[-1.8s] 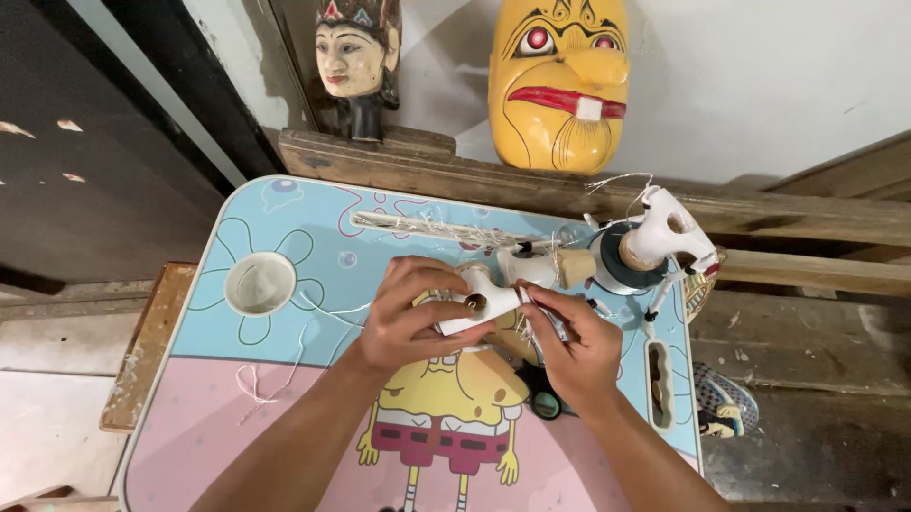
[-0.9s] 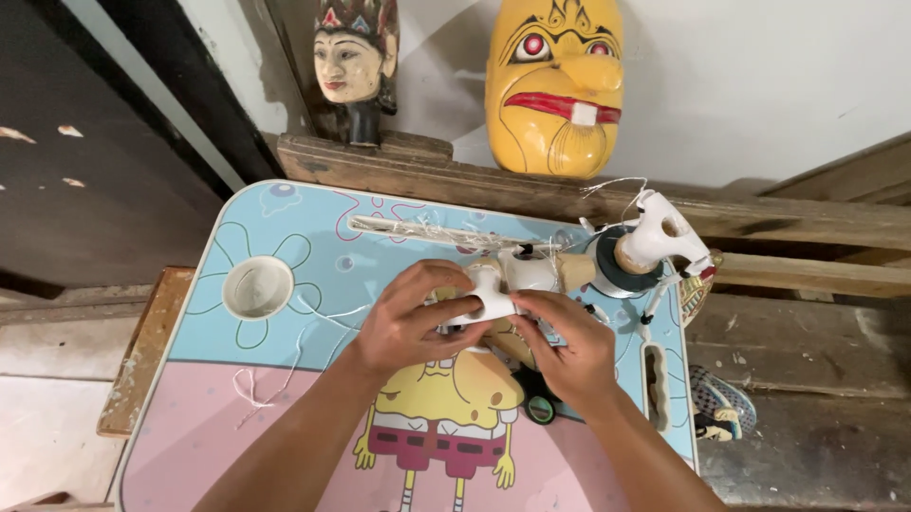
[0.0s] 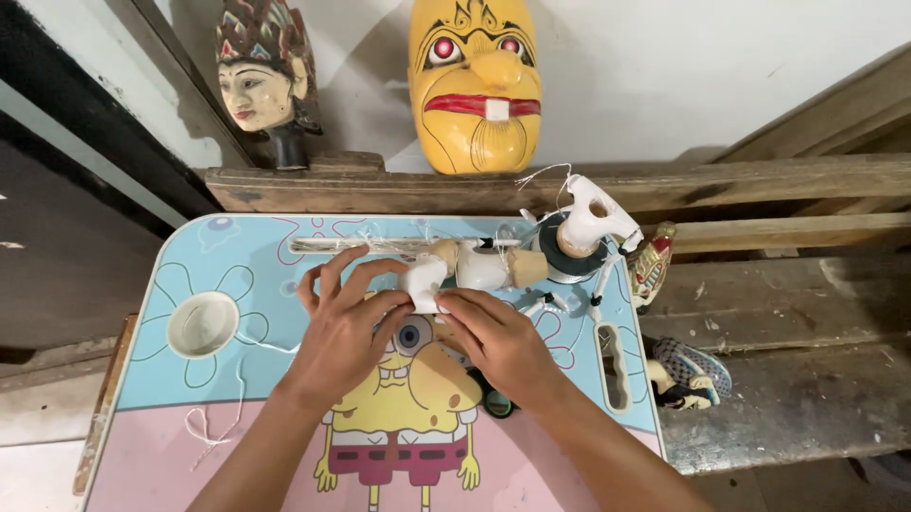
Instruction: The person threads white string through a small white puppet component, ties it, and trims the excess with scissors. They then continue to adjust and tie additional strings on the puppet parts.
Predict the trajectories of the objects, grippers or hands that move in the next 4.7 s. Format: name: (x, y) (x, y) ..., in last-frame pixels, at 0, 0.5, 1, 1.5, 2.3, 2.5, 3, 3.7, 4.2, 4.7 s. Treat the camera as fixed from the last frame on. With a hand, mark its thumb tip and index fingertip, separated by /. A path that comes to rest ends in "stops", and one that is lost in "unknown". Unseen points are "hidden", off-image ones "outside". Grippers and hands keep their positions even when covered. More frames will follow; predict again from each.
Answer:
white wooden puppet torso with strung arms: (428, 276) (431, 270) (431, 269) (430, 270) (432, 266) (430, 267) (432, 267) (416, 292) (410, 309) (407, 317)
left hand: (407, 307)/(404, 306) (409, 298)/(404, 298) (408, 297)/(403, 298) (405, 298)/(402, 297) (411, 306)/(410, 300) (411, 304)/(410, 300) (409, 307)/(412, 291) (420, 314)/(404, 309) (420, 329)/(400, 312) (419, 336)/(397, 306)
right hand: (446, 316)/(435, 298) (440, 314)/(432, 297) (438, 315)/(430, 299) (438, 317)/(429, 301) (439, 311)/(431, 295) (438, 313)/(430, 296) (437, 311)/(427, 296) (442, 316)/(442, 300) (453, 317)/(468, 299) (447, 319)/(457, 297)

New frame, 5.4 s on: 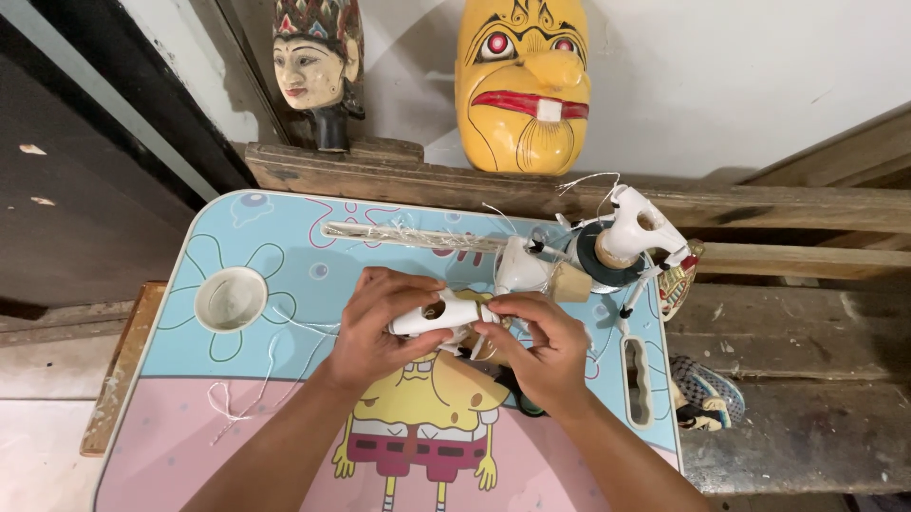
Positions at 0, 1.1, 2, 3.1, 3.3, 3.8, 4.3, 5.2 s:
white wooden puppet torso with strung arms: (443, 313) (452, 330) stops
left hand: (453, 329)/(440, 296) (480, 351)/(478, 322) (474, 337)/(472, 326) (475, 334)/(476, 326) (474, 336)/(476, 327) (471, 336)/(476, 323) (478, 340)/(474, 320) (479, 337)/(472, 321)
right hand: (478, 327)/(492, 307) (475, 338)/(482, 328) (487, 341)/(489, 328) (488, 338)/(483, 333) (482, 350)/(483, 330) (483, 338)/(481, 332) (486, 342)/(486, 338) (489, 334)/(487, 336)

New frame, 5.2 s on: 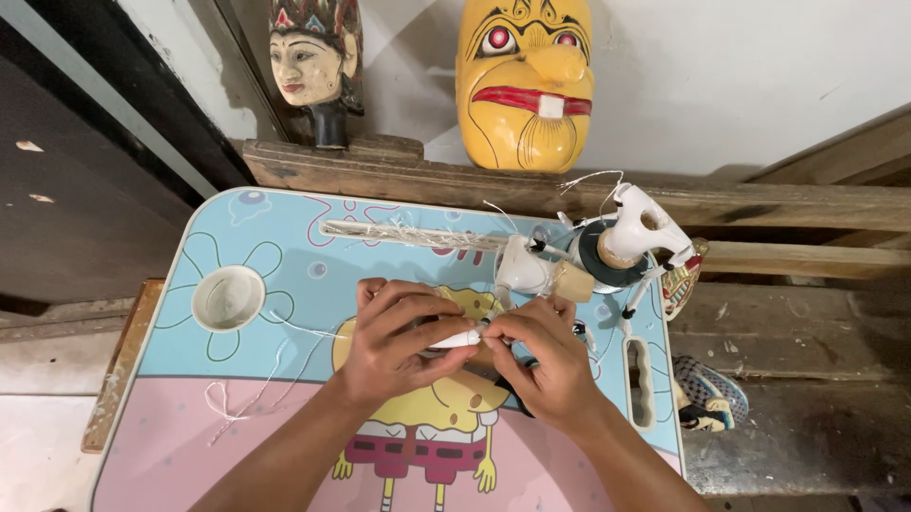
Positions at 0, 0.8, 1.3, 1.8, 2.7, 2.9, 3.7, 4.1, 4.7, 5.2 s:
white wooden puppet torso with strung arms: (450, 338) (450, 338) (450, 338) (449, 327) (454, 318) (457, 313) (448, 284) (455, 275) stops
left hand: (479, 340)/(472, 323) (477, 341)/(469, 325) (478, 340)/(473, 323) (456, 344)/(453, 305) (475, 335)/(435, 325) (470, 332)/(446, 324) (440, 310)/(434, 314) (430, 308)/(432, 307) (425, 300)/(425, 300) (426, 302)/(426, 300)
right hand: (489, 336)/(487, 338) (487, 337)/(483, 329) (484, 336)/(481, 328) (478, 337)/(480, 321) (492, 336)/(491, 311) (496, 328)/(492, 308) (475, 320)/(471, 308) (468, 313)/(464, 303) stops

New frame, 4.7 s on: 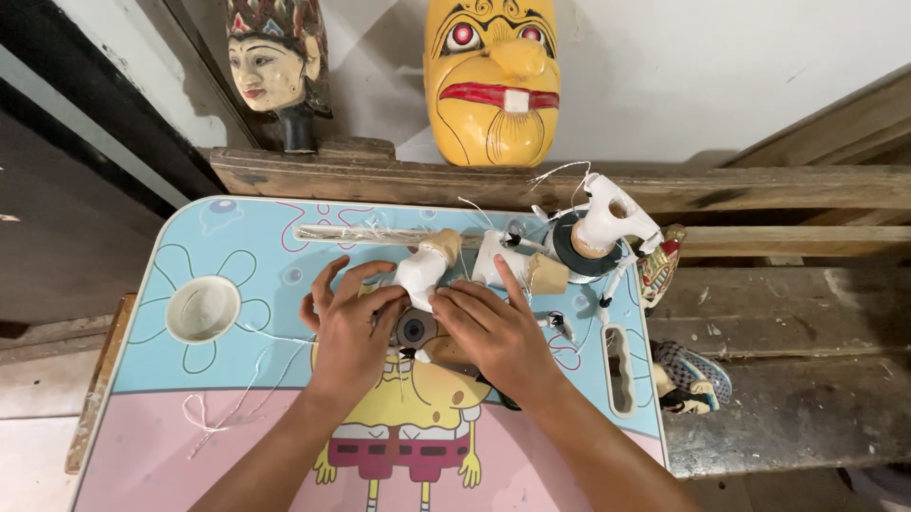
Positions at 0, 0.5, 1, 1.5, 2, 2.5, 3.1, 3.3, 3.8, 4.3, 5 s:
white wooden puppet torso with strung arms: (426, 269) (427, 270) (430, 267) (430, 267) (428, 268) (428, 267) (428, 267) (427, 267) (427, 266) (431, 273) (432, 291)
left hand: (401, 299)/(401, 299) (401, 301)/(402, 299) (399, 301)/(404, 293) (400, 300)/(402, 293) (405, 307)/(405, 299) (406, 304)/(404, 304) (403, 303)/(405, 301) (399, 304)/(404, 300) (403, 304)/(403, 299) (412, 312)/(407, 298) (428, 310)/(415, 294)
right hand: (436, 310)/(431, 298) (434, 310)/(433, 297) (438, 307)/(435, 295) (437, 308)/(432, 294) (435, 310)/(430, 297) (436, 309)/(431, 294) (436, 309)/(431, 294) (436, 309)/(431, 295) (436, 310)/(431, 296) (434, 311)/(434, 297) (445, 317)/(460, 301)

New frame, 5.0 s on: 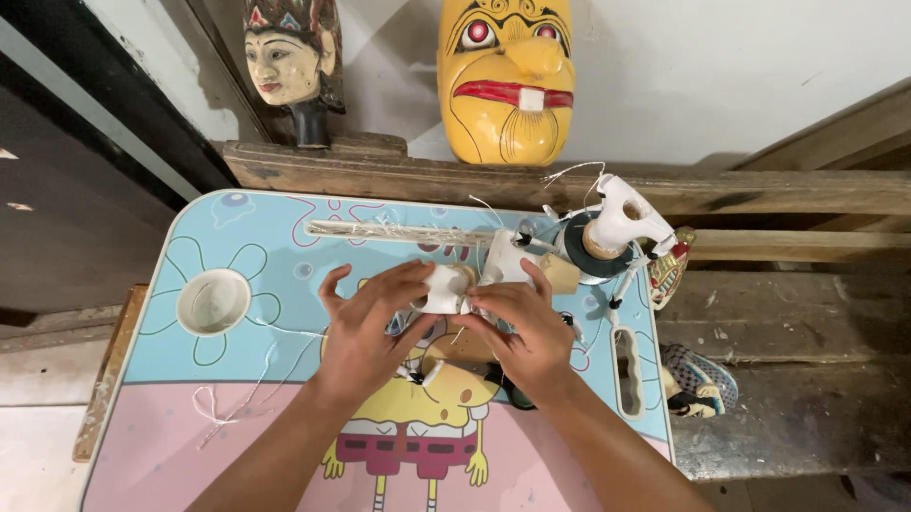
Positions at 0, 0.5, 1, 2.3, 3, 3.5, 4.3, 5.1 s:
white wooden puppet torso with strung arms: (444, 289) (445, 306) (442, 325) (436, 327) (433, 323) (434, 321) (438, 321) (443, 317)
left hand: (439, 308)/(427, 292) (440, 321)/(464, 302) (459, 338)/(464, 313) (448, 317)/(454, 318) (453, 317)/(453, 312) (451, 314)/(457, 312) (458, 327)/(462, 309) (459, 321)/(461, 303)
right hand: (456, 316)/(472, 300) (457, 329)/(467, 308) (454, 334)/(459, 315) (465, 329)/(468, 323) (461, 327)/(460, 321) (472, 320)/(464, 319) (475, 316)/(467, 316) (477, 326)/(478, 299)

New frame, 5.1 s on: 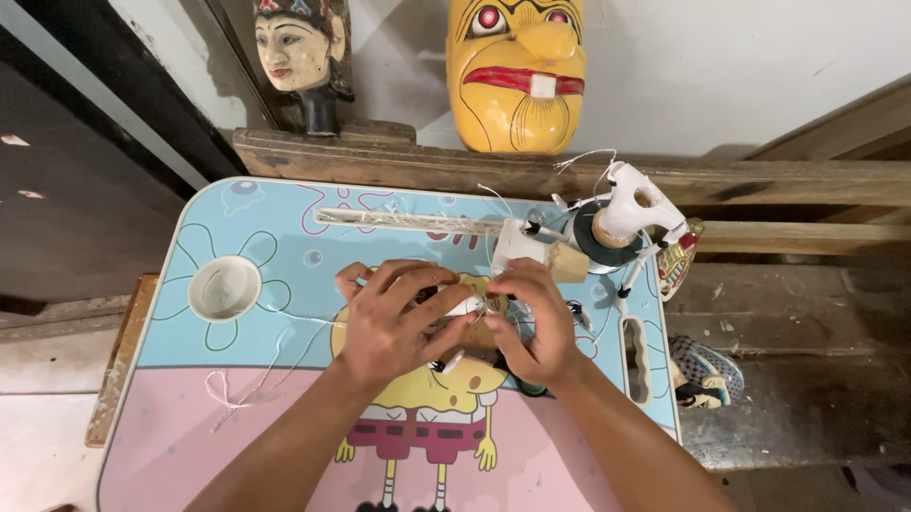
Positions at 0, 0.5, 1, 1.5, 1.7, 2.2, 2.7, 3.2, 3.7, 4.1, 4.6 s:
right hand: (489, 313)/(490, 287) (503, 313)/(489, 300) (487, 310)/(483, 300) (490, 307)/(493, 304) (491, 308)/(491, 302) (492, 302)/(492, 299) (492, 305)/(490, 310) (489, 306)/(489, 306) (490, 306)/(489, 305) stops

